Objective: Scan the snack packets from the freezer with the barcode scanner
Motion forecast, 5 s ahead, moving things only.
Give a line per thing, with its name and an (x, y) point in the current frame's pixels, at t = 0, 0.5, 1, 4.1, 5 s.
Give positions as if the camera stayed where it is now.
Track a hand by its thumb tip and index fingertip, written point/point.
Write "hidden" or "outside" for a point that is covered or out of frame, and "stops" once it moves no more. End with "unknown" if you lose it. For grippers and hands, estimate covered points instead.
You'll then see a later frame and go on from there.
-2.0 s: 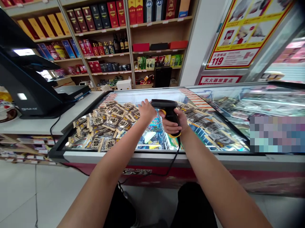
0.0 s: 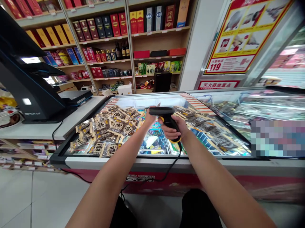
black and yellow barcode scanner: (167, 118) (172, 122) (174, 119) (170, 121) (168, 114)
right hand: (171, 117)/(163, 123) (180, 121)/(170, 128) (180, 118)/(172, 123) (175, 120)/(166, 126) (168, 111)/(163, 116)

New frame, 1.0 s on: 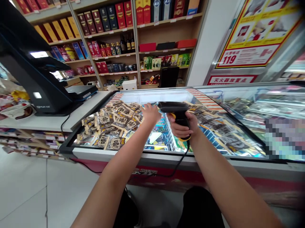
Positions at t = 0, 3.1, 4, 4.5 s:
black and yellow barcode scanner: (179, 115) (175, 117) (173, 110) (170, 112)
clear and tan snack packet: hidden hidden (152, 98) (153, 105)
left hand: (160, 113)/(155, 108) (156, 110)/(153, 105) (147, 100)/(148, 97) (150, 106)/(152, 103)
right hand: (186, 114)/(177, 119) (180, 116)/(171, 122) (174, 106)/(168, 112) (168, 108)/(166, 115)

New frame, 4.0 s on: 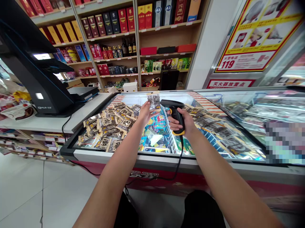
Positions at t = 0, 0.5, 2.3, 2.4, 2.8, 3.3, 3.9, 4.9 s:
black and yellow barcode scanner: (175, 113) (173, 115) (184, 116) (186, 112) (183, 112) (184, 111) (179, 111) (173, 113)
clear and tan snack packet: (154, 100) (155, 107) hidden hidden hidden hidden hidden hidden
left hand: (149, 102)/(150, 99) (152, 108)/(154, 106) unknown
right hand: (176, 109)/(170, 114) (170, 111)/(168, 117) (190, 114)/(180, 120) (192, 111)/(182, 116) (189, 110)/(180, 113) (189, 109)/(180, 113) (178, 106)/(173, 112) (172, 110)/(168, 115)

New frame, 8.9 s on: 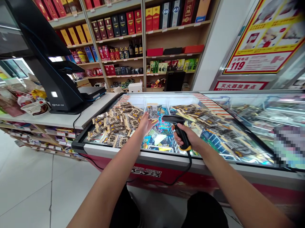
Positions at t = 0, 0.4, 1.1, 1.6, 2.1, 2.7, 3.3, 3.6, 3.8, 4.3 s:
black and yellow barcode scanner: (179, 129) (180, 128) outside outside (266, 135) (197, 125) (192, 128) (173, 132) (171, 133) (184, 131)
clear and tan snack packet: (152, 111) (153, 111) (197, 110) hidden hidden hidden hidden hidden hidden hidden
left hand: (149, 110)/(148, 109) (150, 113)/(148, 109) (197, 115)/(194, 108) (210, 120)/(212, 112) (181, 125)/(179, 118) (139, 127)/(136, 122) (146, 109)/(154, 108) (143, 110)/(151, 110) (142, 109)/(151, 110) (144, 109)/(153, 108)
right hand: (176, 123)/(173, 129) (178, 123)/(176, 130) outside outside/(301, 152) (272, 129)/(253, 132) (197, 120)/(191, 124) (190, 122)/(183, 126) (170, 128)/(167, 133) (166, 130)/(165, 135) (182, 126)/(177, 130)

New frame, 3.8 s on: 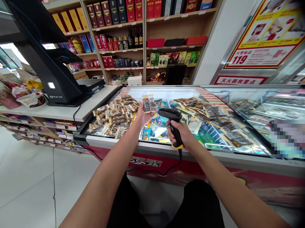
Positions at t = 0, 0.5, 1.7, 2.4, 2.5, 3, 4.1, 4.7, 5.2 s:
black and yellow barcode scanner: (173, 124) (186, 122) outside (207, 120) (205, 119) (182, 121) (174, 115) (185, 119) (294, 145)
clear and tan snack packet: hidden hidden hidden hidden hidden (156, 105) (157, 108) (158, 105) (226, 117)
left hand: (144, 102)/(153, 102) (146, 101)/(154, 100) (243, 140)/(237, 126) (149, 110)/(152, 108) (154, 104)/(155, 103) (151, 101)/(157, 101) (157, 102)/(160, 103) (155, 102)/(162, 102) (232, 126)/(231, 120)
right hand: (170, 120)/(167, 126) (185, 117)/(179, 121) outside/(303, 146) (207, 116)/(199, 119) (205, 114)/(197, 117) (181, 116)/(175, 121) (174, 109)/(169, 116) (186, 114)/(179, 118) outside/(275, 140)

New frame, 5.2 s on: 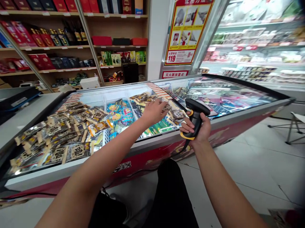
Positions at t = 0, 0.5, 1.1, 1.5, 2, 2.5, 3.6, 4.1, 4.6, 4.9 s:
black and yellow barcode scanner: (196, 116) (209, 121) (164, 116) (135, 116) (133, 116) (127, 119) (179, 115) (211, 121) (191, 122) (165, 119)
clear and tan snack packet: hidden hidden hidden (99, 119) (115, 105) (115, 111) (144, 103) (165, 102) hidden hidden
left hand: (169, 112)/(168, 107) (187, 114)/(186, 112) (105, 124)/(102, 119) (98, 129)/(99, 125) (116, 112)/(114, 111) (118, 118)/(115, 117) (143, 111)/(143, 111) (166, 104)/(166, 104) (141, 115)/(140, 114) (99, 119)/(97, 113)
right hand: (199, 111)/(189, 115) (214, 116)/(203, 119) (163, 114)/(158, 116) (132, 113)/(131, 116) (131, 113)/(127, 115) (122, 114)/(124, 119) (181, 111)/(173, 114) (213, 118)/(205, 120) (192, 118)/(186, 120) (164, 115)/(160, 118)

